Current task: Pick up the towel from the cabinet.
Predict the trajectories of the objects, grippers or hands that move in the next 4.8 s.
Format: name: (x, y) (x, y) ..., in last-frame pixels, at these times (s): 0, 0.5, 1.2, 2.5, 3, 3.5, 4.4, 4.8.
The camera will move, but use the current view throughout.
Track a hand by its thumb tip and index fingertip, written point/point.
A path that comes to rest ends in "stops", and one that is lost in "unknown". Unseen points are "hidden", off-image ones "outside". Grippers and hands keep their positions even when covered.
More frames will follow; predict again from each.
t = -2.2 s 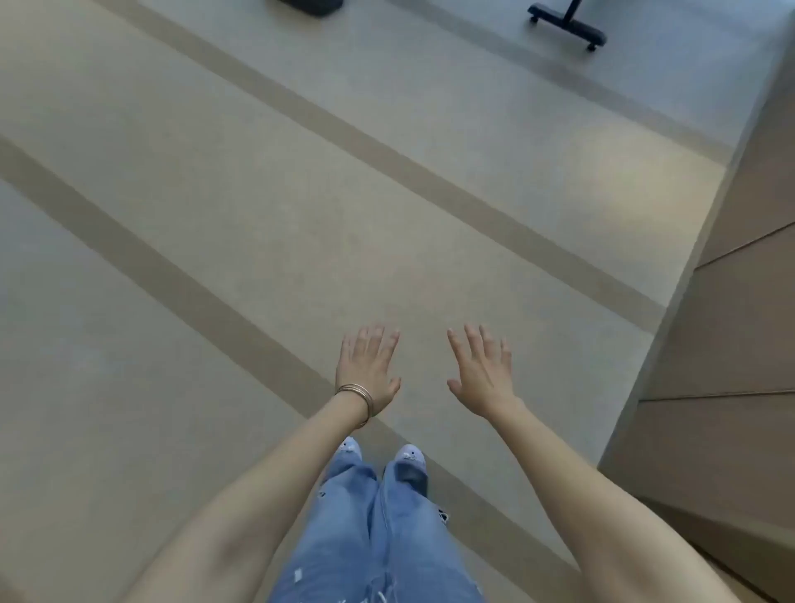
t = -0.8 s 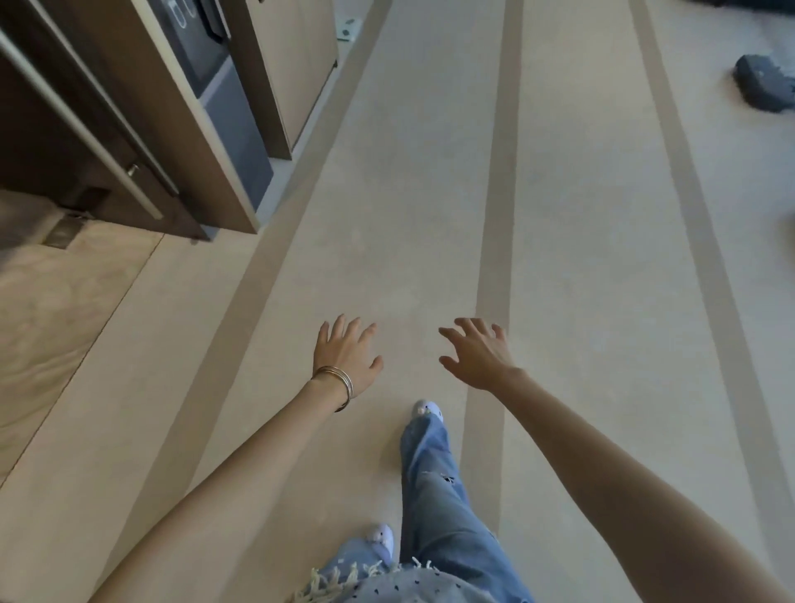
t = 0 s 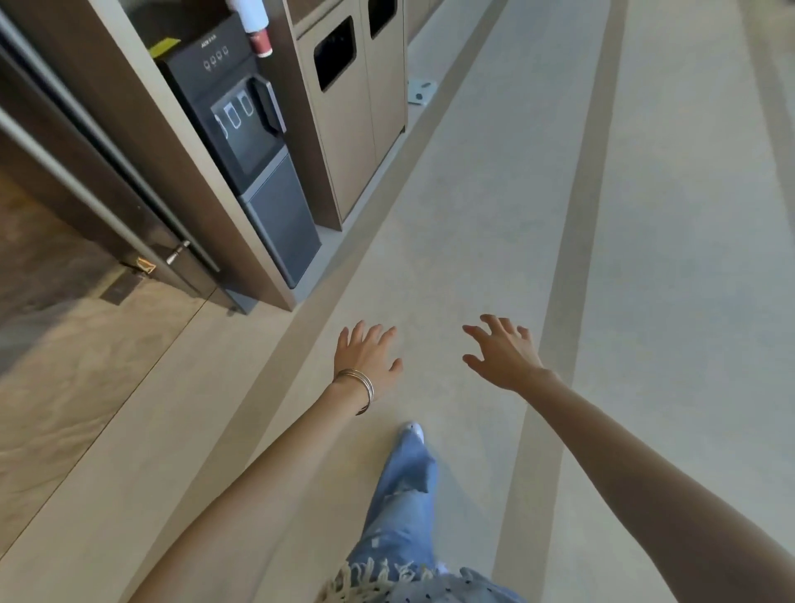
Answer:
left hand: (395, 356)/(391, 325) (408, 217)/(404, 197) (438, 90)/(430, 78) outside outside outside outside outside
right hand: (462, 354)/(465, 322) (455, 218)/(456, 197) (474, 83)/(471, 68) outside outside outside outside outside

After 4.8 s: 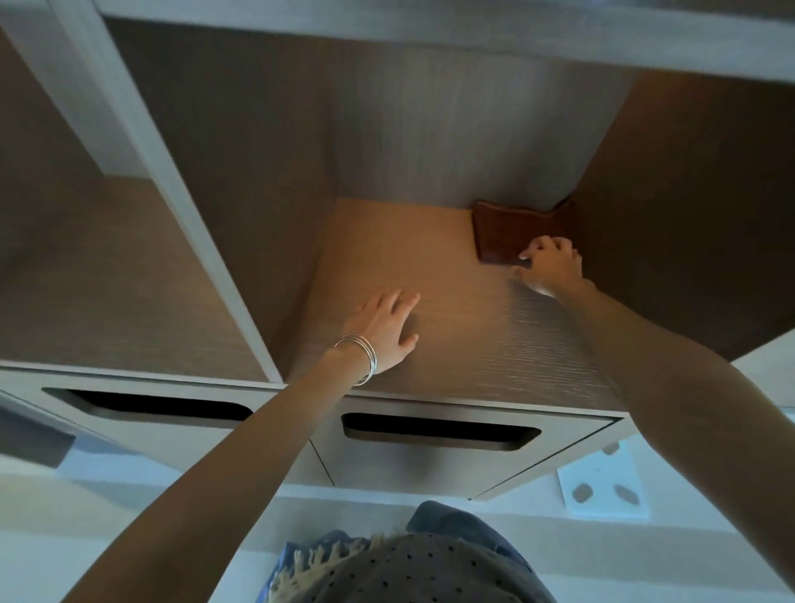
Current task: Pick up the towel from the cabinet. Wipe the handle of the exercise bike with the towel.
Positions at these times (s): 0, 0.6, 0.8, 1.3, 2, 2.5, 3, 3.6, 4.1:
dark brown towel: (522, 233) (498, 293) (480, 328) (489, 338) (455, 345) (458, 362) (293, 475) hidden hidden
left hand: (415, 330)/(414, 287) (416, 354)/(430, 313) (416, 371)/(436, 329) (445, 382)/(465, 353) (387, 383)/(376, 337) (405, 403)/(375, 369) (295, 497)/(248, 468) outside unknown
right hand: (512, 268)/(522, 256) (489, 350)/(485, 324) (459, 394)/(461, 361) (508, 407)/(493, 376) (428, 346)/(405, 317) (421, 368)/(407, 350) (297, 469)/(262, 431) outside unknown

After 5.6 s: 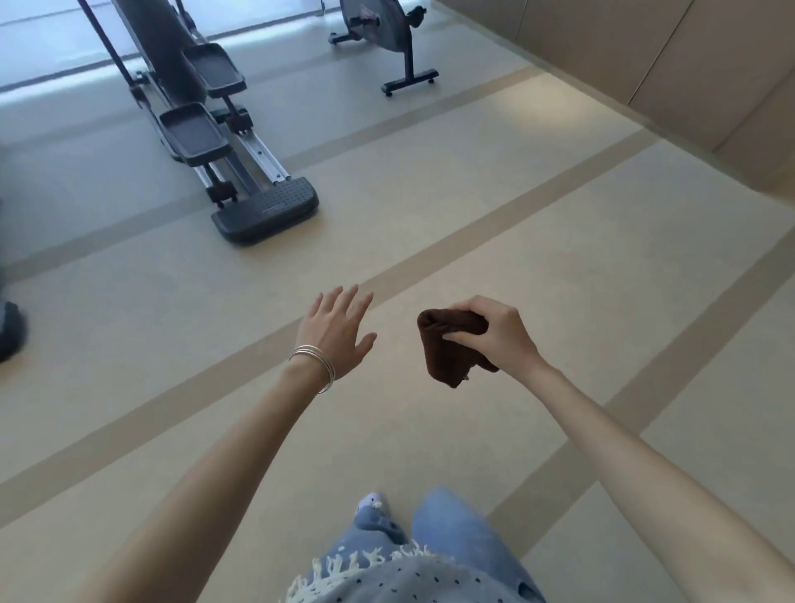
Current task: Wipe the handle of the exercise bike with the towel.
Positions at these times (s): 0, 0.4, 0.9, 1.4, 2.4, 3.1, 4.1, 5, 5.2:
dark brown towel: (452, 346) (445, 216) (448, 110) (434, 15) outside outside outside outside outside
left hand: (373, 330)/(367, 288) (384, 223)/(380, 192) (400, 115)/(393, 90) (401, 27)/(395, 7) outside outside outside outside outside
right hand: (448, 338)/(449, 318) (439, 207)/(439, 188) (443, 96)/(443, 82) (431, 7)/outside outside outside outside outside outside

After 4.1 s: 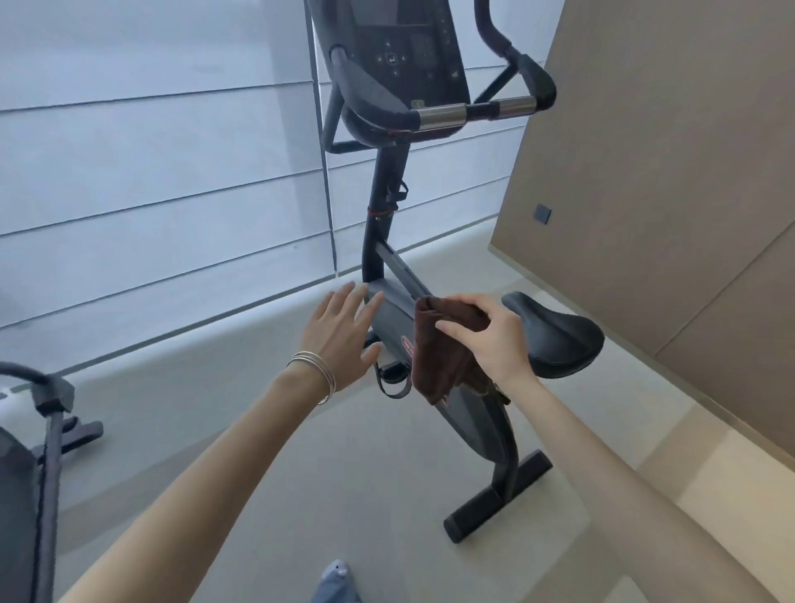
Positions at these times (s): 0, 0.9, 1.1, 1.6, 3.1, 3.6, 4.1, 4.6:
dark brown towel: (447, 349) (442, 146) (439, 136) (446, 125) (456, 128) (456, 136) (454, 109) (444, 104)
left hand: (383, 336)/(379, 284) (406, 141)/(407, 102) (402, 138)/(404, 105) (400, 135)/(394, 115) (405, 130)/(396, 113) (412, 116)/(397, 108) (412, 118)/(397, 108) (401, 109)/(394, 110)
right hand: (436, 321)/(446, 298) (444, 121)/(452, 111) (440, 110)/(449, 100) (446, 103)/(452, 94) (462, 111)/(467, 100) (454, 134)/(463, 122) (447, 92)/(455, 79) (435, 102)/(438, 83)

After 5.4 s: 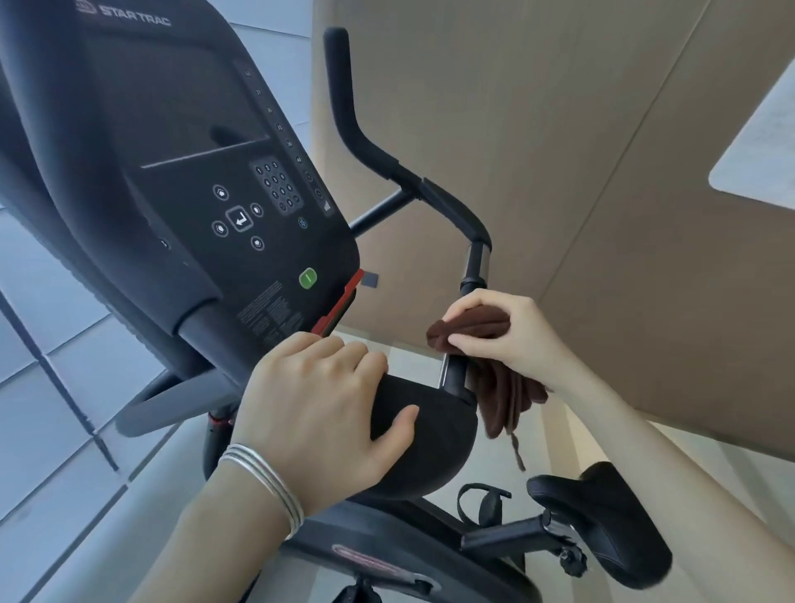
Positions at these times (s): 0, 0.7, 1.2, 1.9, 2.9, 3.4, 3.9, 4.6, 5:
dark brown towel: (488, 361) (473, 364) (479, 395) (498, 398) (461, 421) (489, 411) (517, 325) (489, 304) (494, 409)
left hand: (415, 396)/(367, 400) (411, 401)/(357, 403) (415, 401)/(363, 404) (412, 396)/(380, 393) (473, 385)/(426, 396) (466, 378)/(425, 395) (468, 382)/(426, 394) (464, 393)/(420, 399) (447, 404)/(416, 415)
right hand: (448, 340)/(445, 322) (434, 358)/(427, 342) (440, 378)/(442, 357) (492, 363)/(499, 344) (446, 378)/(469, 364) (472, 368)/(486, 352) (508, 298)/(518, 279) (476, 270)/(474, 254) (478, 380)/(480, 354)

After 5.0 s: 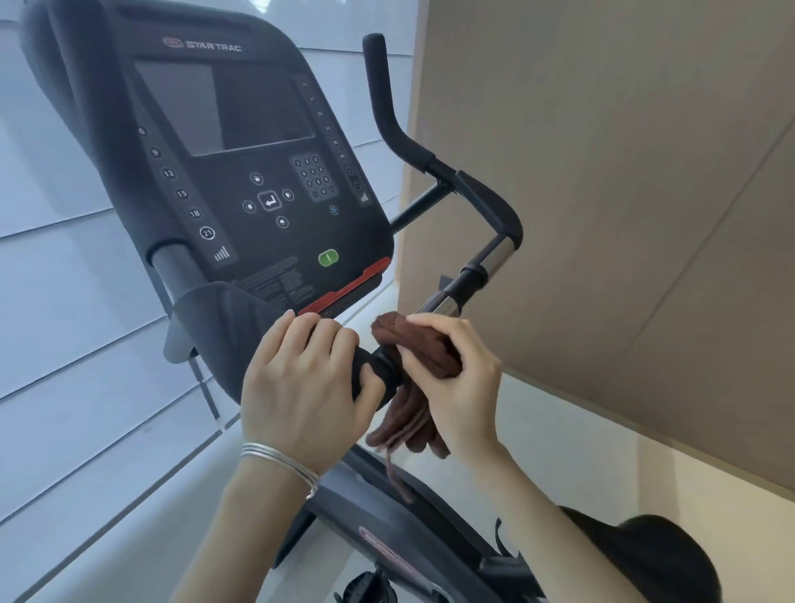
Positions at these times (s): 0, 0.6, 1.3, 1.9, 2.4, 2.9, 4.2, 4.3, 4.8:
dark brown towel: (411, 375) (474, 315) (502, 287) (507, 273) (510, 300) (495, 313) (502, 258) (497, 264) (511, 309)
left hand: (358, 359)/(338, 368) (378, 359)/(345, 368) (467, 305)/(438, 290) (469, 297)/(447, 287) (467, 295)/(447, 288) (470, 294)/(449, 287) (466, 294)/(445, 289) (465, 295)/(442, 292) (458, 327)/(428, 299)
right hand: (398, 344)/(407, 320) (463, 282)/(472, 268) (492, 265)/(496, 250) (506, 250)/(512, 238) (522, 270)/(527, 260) (494, 288)/(504, 273) (484, 227)/(486, 215) (473, 238)/(474, 225) (514, 276)/(522, 265)

